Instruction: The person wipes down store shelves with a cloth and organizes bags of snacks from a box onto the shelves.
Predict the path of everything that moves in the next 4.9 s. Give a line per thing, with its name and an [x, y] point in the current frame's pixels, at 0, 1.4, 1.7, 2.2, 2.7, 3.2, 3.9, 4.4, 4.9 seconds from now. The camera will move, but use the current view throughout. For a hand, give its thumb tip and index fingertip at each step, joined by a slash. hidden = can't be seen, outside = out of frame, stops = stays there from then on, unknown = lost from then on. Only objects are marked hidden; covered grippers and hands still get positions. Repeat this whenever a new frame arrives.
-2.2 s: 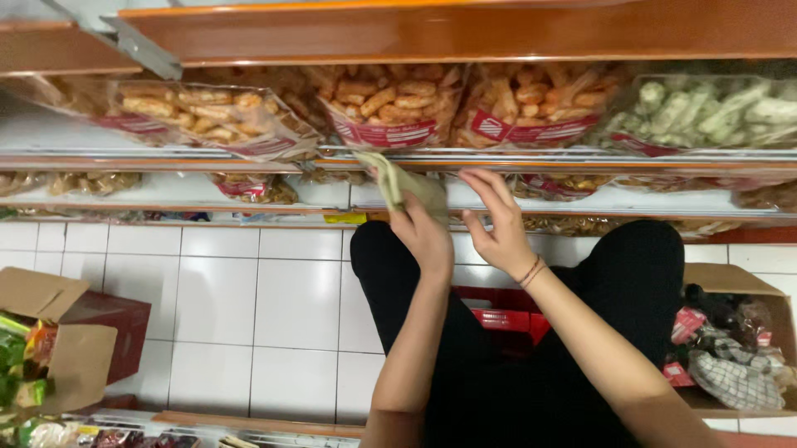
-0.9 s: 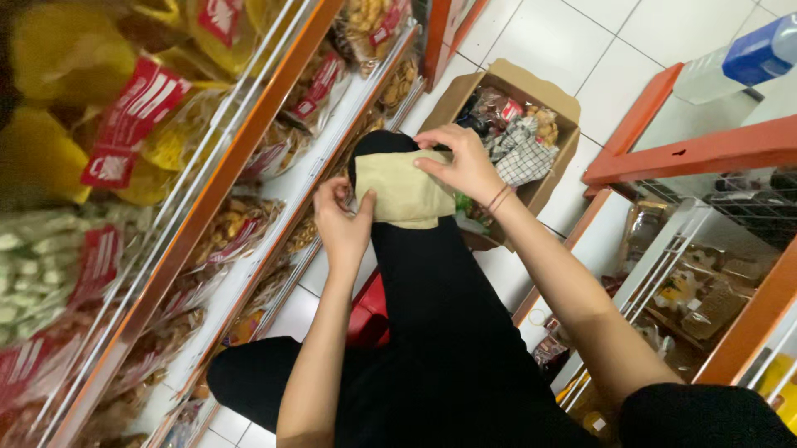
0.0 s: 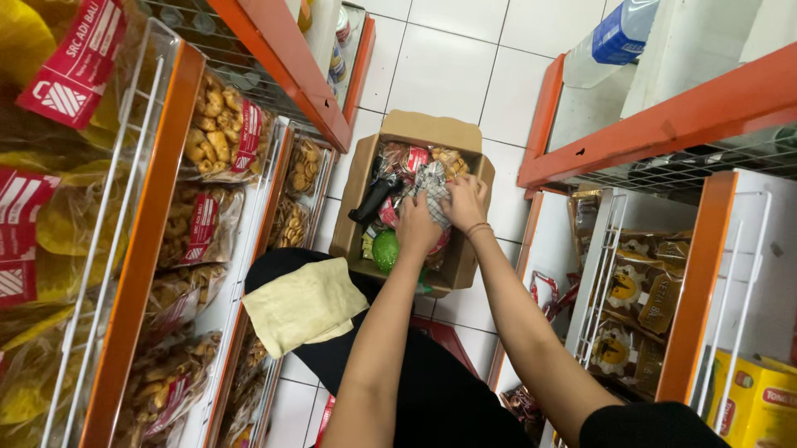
black and white checkered cloth: [432, 190] [379, 142] [378, 146] [290, 191] outside outside outside outside outside
left hand: [437, 222]/[425, 193] [317, 134]/[361, 139] [298, 161]/[257, 123] [279, 308]/[231, 277] outside [24, 79]/outside outside outside outside
right hand: [440, 202]/[444, 188] [432, 143]/[401, 120] [396, 145]/[381, 123] [303, 205]/[236, 169] [94, 148]/[45, 123] [80, 49]/outside [113, 31]/outside outside [155, 1]/outside

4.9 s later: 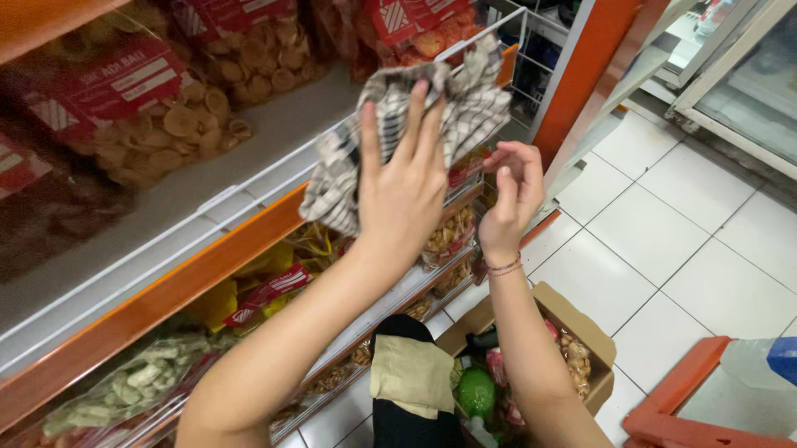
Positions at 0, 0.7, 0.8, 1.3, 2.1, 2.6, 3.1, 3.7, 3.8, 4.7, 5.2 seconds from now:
black and white checkered cloth: [401, 139] [166, 271] [198, 242] [81, 313] outside outside outside outside outside [12, 385] outside
left hand: [427, 163]/[420, 137] [203, 306]/[178, 270] [258, 274]/[222, 255] [150, 315]/[104, 294] [49, 391]/[32, 360] outside outside outside outside [54, 392]/[55, 380] outside
right hand: [505, 167]/[500, 150] [343, 215]/[310, 175] [335, 213]/[303, 177] [324, 209]/[295, 190] [282, 240]/[238, 217] [97, 364]/[31, 362] outside outside outside outside outside

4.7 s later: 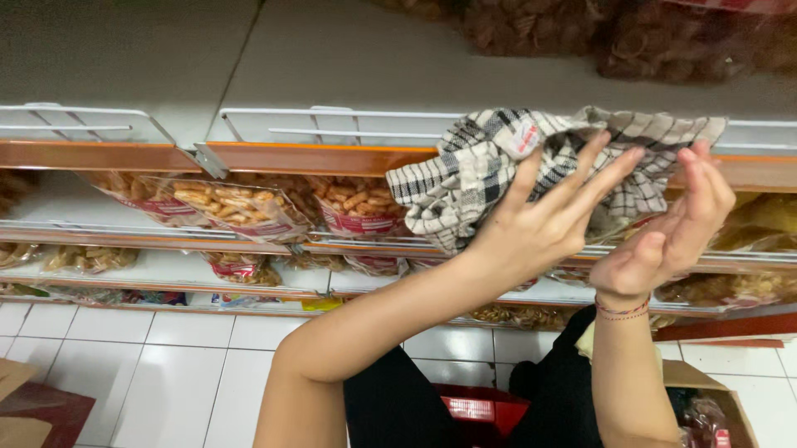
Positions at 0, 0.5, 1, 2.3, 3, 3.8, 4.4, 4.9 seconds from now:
black and white checkered cloth: [536, 172] [385, 171] [221, 209] [346, 255] [412, 251] [377, 254] [450, 253] [576, 265]
left hand: [569, 200]/[561, 191] [415, 193]/[438, 181] [257, 250]/[251, 221] [363, 248]/[336, 265] [422, 262]/[429, 247] [384, 265]/[389, 252] [465, 261]/[469, 253] [595, 275]/[595, 272]
right hand: [659, 235]/[690, 160] [639, 235]/[658, 167] [576, 276]/[580, 234] [459, 279]/[440, 252] [461, 288]/[455, 275] [470, 291]/[452, 267] [566, 297]/[557, 272] [671, 320]/[679, 296]

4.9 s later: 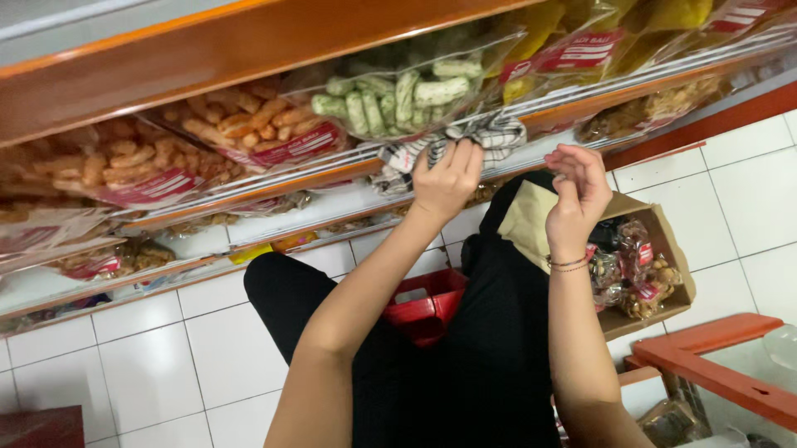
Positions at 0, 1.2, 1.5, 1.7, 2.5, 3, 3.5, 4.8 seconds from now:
black and white checkered cloth: [448, 149] [526, 132] [608, 119] [649, 114] [711, 105] [493, 156] [548, 132] [157, 229]
left hand: [471, 154]/[470, 150] [523, 148]/[555, 117] [600, 130]/[651, 96] [645, 127]/[701, 92] [697, 117]/[758, 78] [488, 175]/[510, 141] [540, 134]/[558, 108] [198, 208]/[176, 212]
right hand: [560, 179]/[562, 150] [634, 213]/[643, 182] [678, 207]/[689, 178] [707, 202]/[721, 172] [702, 187]/[723, 161] [656, 177]/[668, 151] [612, 164]/[625, 135] [268, 240]/[227, 222]

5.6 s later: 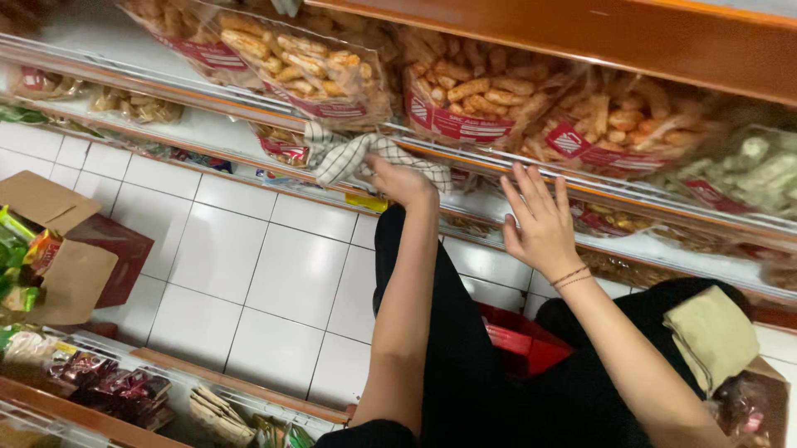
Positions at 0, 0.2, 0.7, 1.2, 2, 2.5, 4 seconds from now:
black and white checkered cloth: [367, 159] [398, 189] [775, 296] outside [734, 424] [686, 423] outside
left hand: [370, 159]/[370, 167] [397, 198]/[401, 179] [758, 294]/[756, 296] outside [721, 427]/[751, 409] [716, 421]/[729, 409] outside
right hand: [513, 217]/[505, 178] [523, 228]/[516, 198] outside outside outside outside outside

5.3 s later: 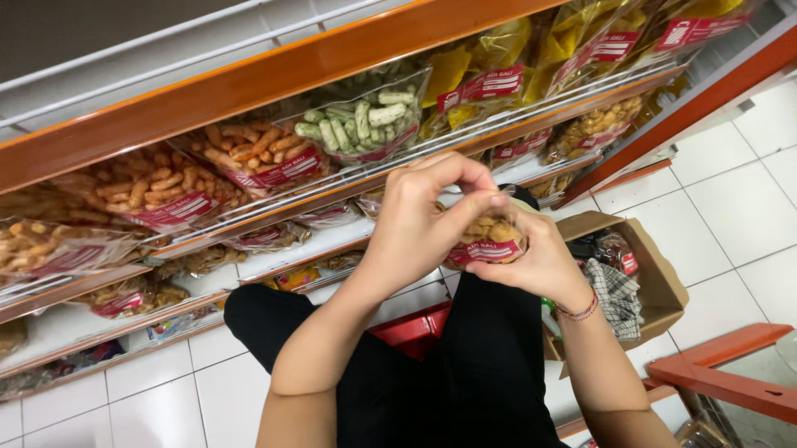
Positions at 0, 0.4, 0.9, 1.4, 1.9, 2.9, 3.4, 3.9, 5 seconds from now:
clear bag of golden shell snacks: [486, 234] [469, 235] [488, 198] [524, 142] outside outside outside outside hidden
left hand: [494, 194]/[485, 190] [483, 189]/[482, 173] [438, 163]/[399, 92] [481, 250]/[466, 139] [499, 22]/outside outside outside outside [650, 248]/[662, 235]
right hand: [471, 268]/[475, 213] [462, 271]/[466, 219] [491, 247]/[502, 185] [522, 237]/[511, 145] [601, 13]/outside outside outside outside [743, 272]/[753, 261]

